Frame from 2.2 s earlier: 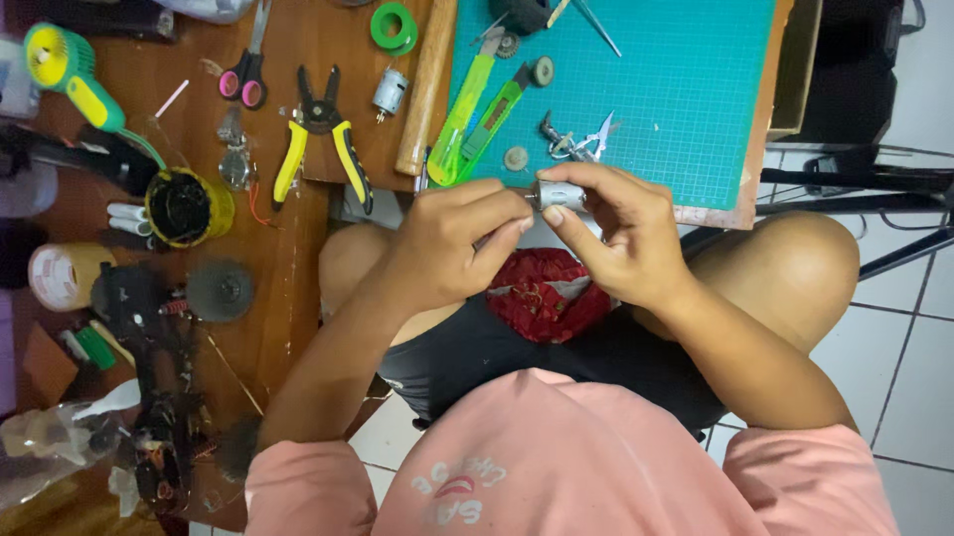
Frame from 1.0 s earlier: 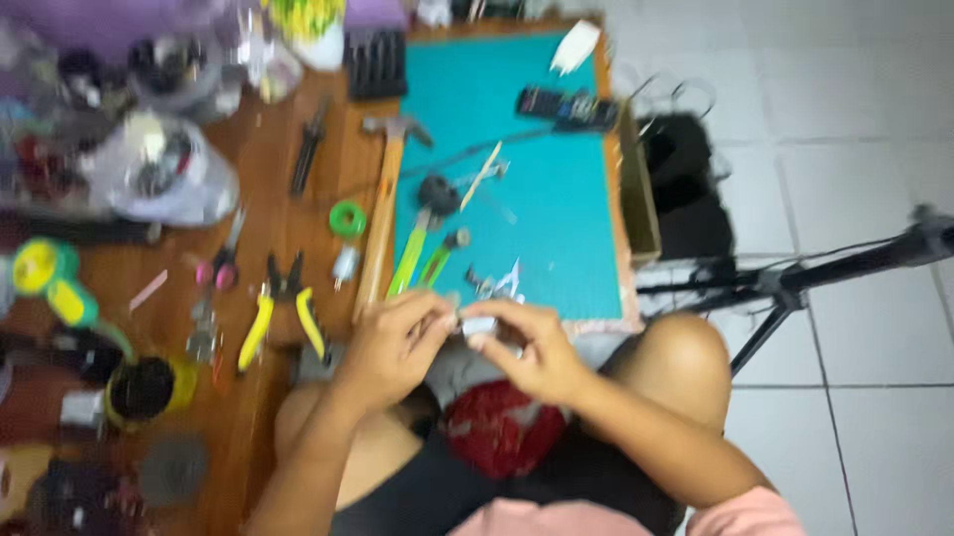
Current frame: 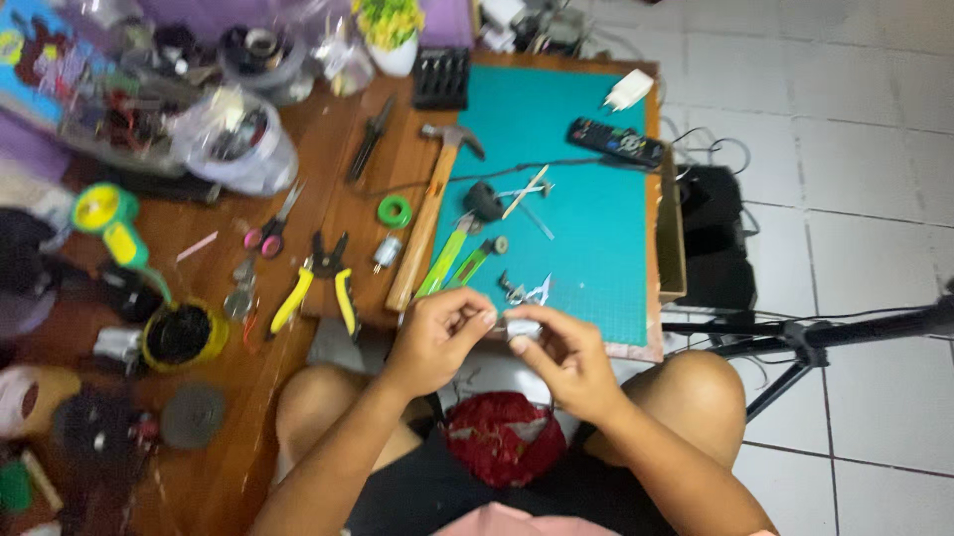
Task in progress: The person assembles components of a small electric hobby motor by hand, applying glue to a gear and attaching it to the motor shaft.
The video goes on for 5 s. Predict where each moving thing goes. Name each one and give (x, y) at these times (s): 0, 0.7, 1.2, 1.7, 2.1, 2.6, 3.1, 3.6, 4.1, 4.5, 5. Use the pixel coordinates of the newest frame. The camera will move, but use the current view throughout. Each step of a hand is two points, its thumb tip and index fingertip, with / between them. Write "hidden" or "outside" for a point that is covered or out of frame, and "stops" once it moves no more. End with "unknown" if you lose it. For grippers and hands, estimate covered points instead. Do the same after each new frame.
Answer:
small silver DC motor: (522, 328) (523, 326) (526, 317) (527, 328) (522, 326) (515, 345) (560, 312) (601, 291) (570, 313) (562, 315) (556, 319)
small grey plastic gear: (484, 301) (484, 301) (484, 301) (484, 301) (484, 301) (484, 301) (484, 301) (491, 289) (499, 275) (540, 293) (546, 303)
left hand: (493, 316)/(494, 320) (492, 320)/(492, 318) (498, 337)/(499, 338) (491, 311)/(489, 312) (491, 339)/(488, 342) (502, 353)/(500, 348) (419, 268)/(410, 249) (493, 291)/(496, 278) (494, 284)/(499, 267) (528, 296)/(542, 286) (536, 306)/(545, 294)
right hand: (517, 347)/(511, 317) (514, 341)/(514, 311) (519, 333)/(519, 304) (518, 344)/(514, 314) (510, 338)/(518, 316) (509, 349)/(505, 334) (577, 319)/(579, 314) (627, 298)/(637, 293) (596, 319)/(597, 315) (579, 327)/(581, 322) (570, 332)/(572, 329)

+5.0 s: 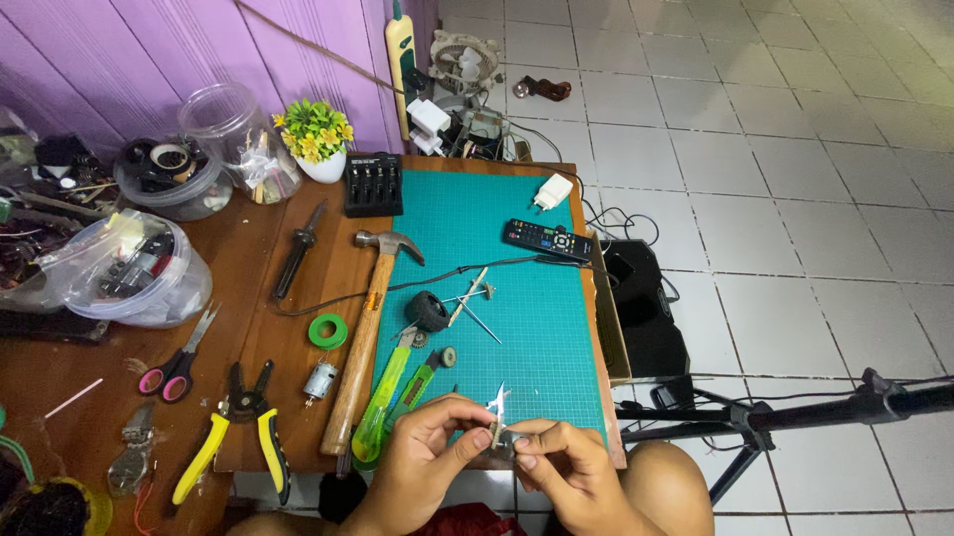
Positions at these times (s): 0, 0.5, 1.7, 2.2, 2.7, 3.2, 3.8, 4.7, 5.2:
small silver DC motor: (508, 444) (513, 464) (519, 460) (518, 463) (518, 464) (518, 462) (517, 462) (514, 466) (517, 446)
small grey plastic gear: (496, 432) (489, 445) (493, 448) (491, 449) (493, 452) (495, 450) (491, 448) (486, 454) (471, 444)
left hand: (486, 437)/(494, 421) (478, 446)/(489, 436) (484, 460)/(488, 442) (481, 463)/(487, 444) (482, 462)/(488, 443) (484, 462)/(485, 443) (484, 462)/(483, 444) (488, 474)/(491, 430) (457, 462)/(466, 427)
right hand: (524, 457)/(526, 454) (530, 476)/(532, 473) (525, 470)/(527, 467) (525, 475)/(526, 472) (524, 477)/(523, 470) (523, 472)/(526, 471) (525, 476)/(527, 475) (524, 476)/(528, 474) (540, 453)/(540, 448)

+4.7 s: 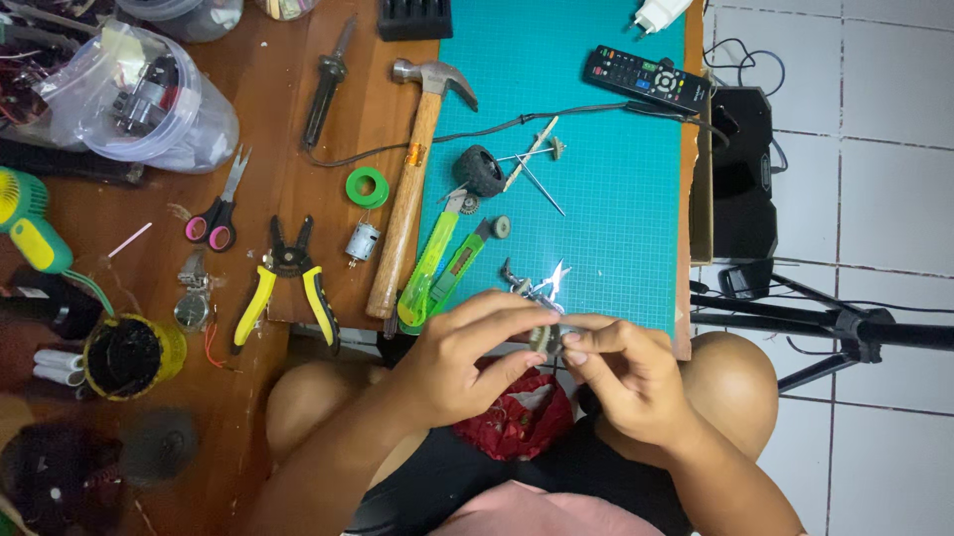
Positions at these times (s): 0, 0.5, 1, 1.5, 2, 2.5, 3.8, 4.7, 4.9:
small silver DC motor: (565, 339) (571, 319) (571, 309) (584, 304) (570, 316) (548, 340) (564, 337) (571, 319) (568, 324)
small grey plastic gear: (541, 339) (521, 321) (503, 305) stops
left hand: (539, 356)/(549, 311) (499, 323)/(512, 289) (550, 355)/(549, 339) (555, 387)/(559, 375) (543, 378)/(544, 365) (519, 273)/(515, 272) (505, 324)/(504, 323) (513, 393)/(511, 389) (514, 398)/(512, 392)
right hand: (575, 351)/(580, 350) (598, 329)/(599, 325) (576, 321)/(579, 313) (584, 318)/(589, 277) (564, 321)/(565, 303) (544, 361)/(544, 325) (557, 357)/(562, 332) (571, 334)/(571, 299) (581, 333)/(571, 304)

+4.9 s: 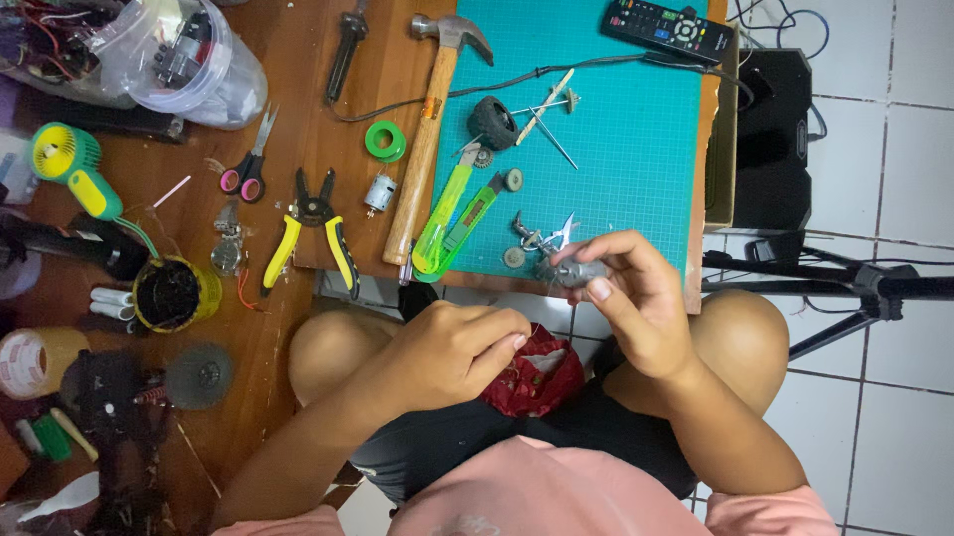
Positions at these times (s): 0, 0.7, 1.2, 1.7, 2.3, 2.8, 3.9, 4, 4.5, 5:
small silver DC motor: (580, 274) (570, 284) (565, 285) (559, 279) (555, 275) (553, 280) stops
left hand: (521, 341)/(519, 336) (539, 291)/(545, 269) (544, 289)/(541, 279) (539, 284)/(539, 273) (534, 293)/(541, 281) (521, 303)/(517, 277) (519, 316)/(525, 303) (515, 309)/(523, 295) (511, 310)/(516, 296) (519, 307)/(520, 301)
right hand: (592, 283)/(584, 255) (569, 296)/(566, 261) (564, 300)/(559, 268) (560, 289)/(550, 264) (554, 292)/(548, 260) (552, 295)/(551, 270) (548, 298)/(551, 277) (549, 298)/(552, 276) (539, 299)/(546, 276) (539, 296)/(546, 273)

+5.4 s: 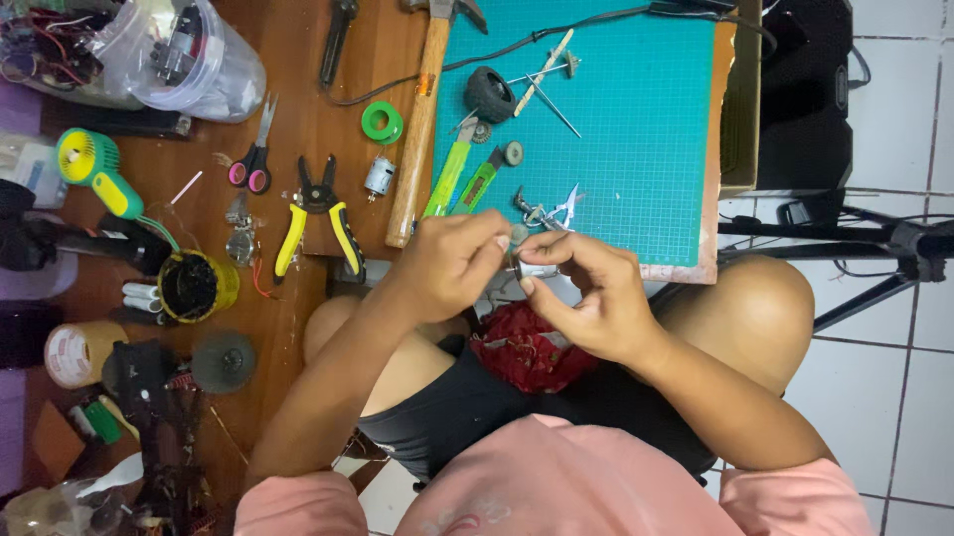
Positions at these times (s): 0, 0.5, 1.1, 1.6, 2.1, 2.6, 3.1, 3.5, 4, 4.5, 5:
small silver DC motor: (538, 266) (531, 266) (535, 263) (532, 267) (528, 266) (518, 274) (514, 291) (506, 290) (522, 300) (522, 310) (518, 302)
left hand: (500, 242)/(501, 243) (498, 289)/(492, 284) (499, 276)/(495, 280) (499, 280)/(497, 276) (498, 288)/(492, 277) (517, 291)/(494, 255) (517, 301)/(501, 274) (526, 303)/(502, 265) (527, 315)/(519, 282) (531, 328)/(518, 287) (529, 317)/(513, 280)
right hand: (528, 286)/(533, 263) (523, 280)/(528, 257) (525, 279)/(531, 256) (524, 285)/(527, 261) (531, 283)/(532, 255) (539, 287)/(537, 258) (538, 290)/(538, 277) (534, 276)/(518, 270) (540, 302)/(540, 284) (545, 309)/(552, 294) (544, 305)/(549, 294)

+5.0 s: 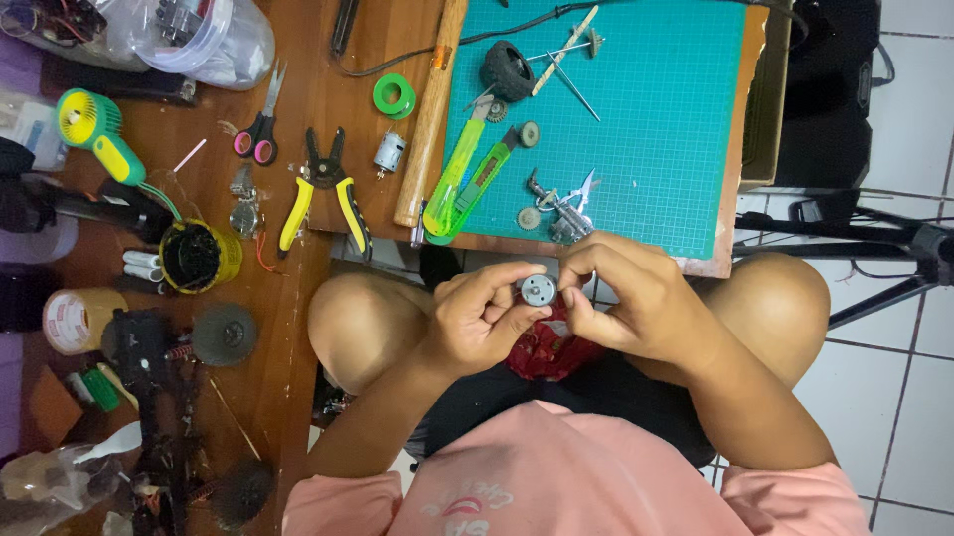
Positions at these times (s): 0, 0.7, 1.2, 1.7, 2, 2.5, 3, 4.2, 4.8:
small silver DC motor: (537, 290) (535, 287) (542, 284) (543, 277) (548, 271) (541, 282) (551, 270) (574, 256) (572, 266)
left hand: (548, 306)/(534, 267) (541, 300)/(527, 263) (502, 301)/(495, 263) (503, 309)/(505, 306) (502, 326)/(513, 306) (494, 269)/(506, 257) (510, 315)/(515, 299) (527, 292)/(504, 271) (529, 286)/(518, 275)
right hand: (565, 295)/(572, 284) (546, 298)/(535, 259) (548, 300)/(532, 271) (542, 294)/(533, 259) (544, 288)/(538, 251) (536, 304)/(538, 262) (545, 282)/(547, 245) (569, 272)/(561, 237) (567, 285)/(567, 244)

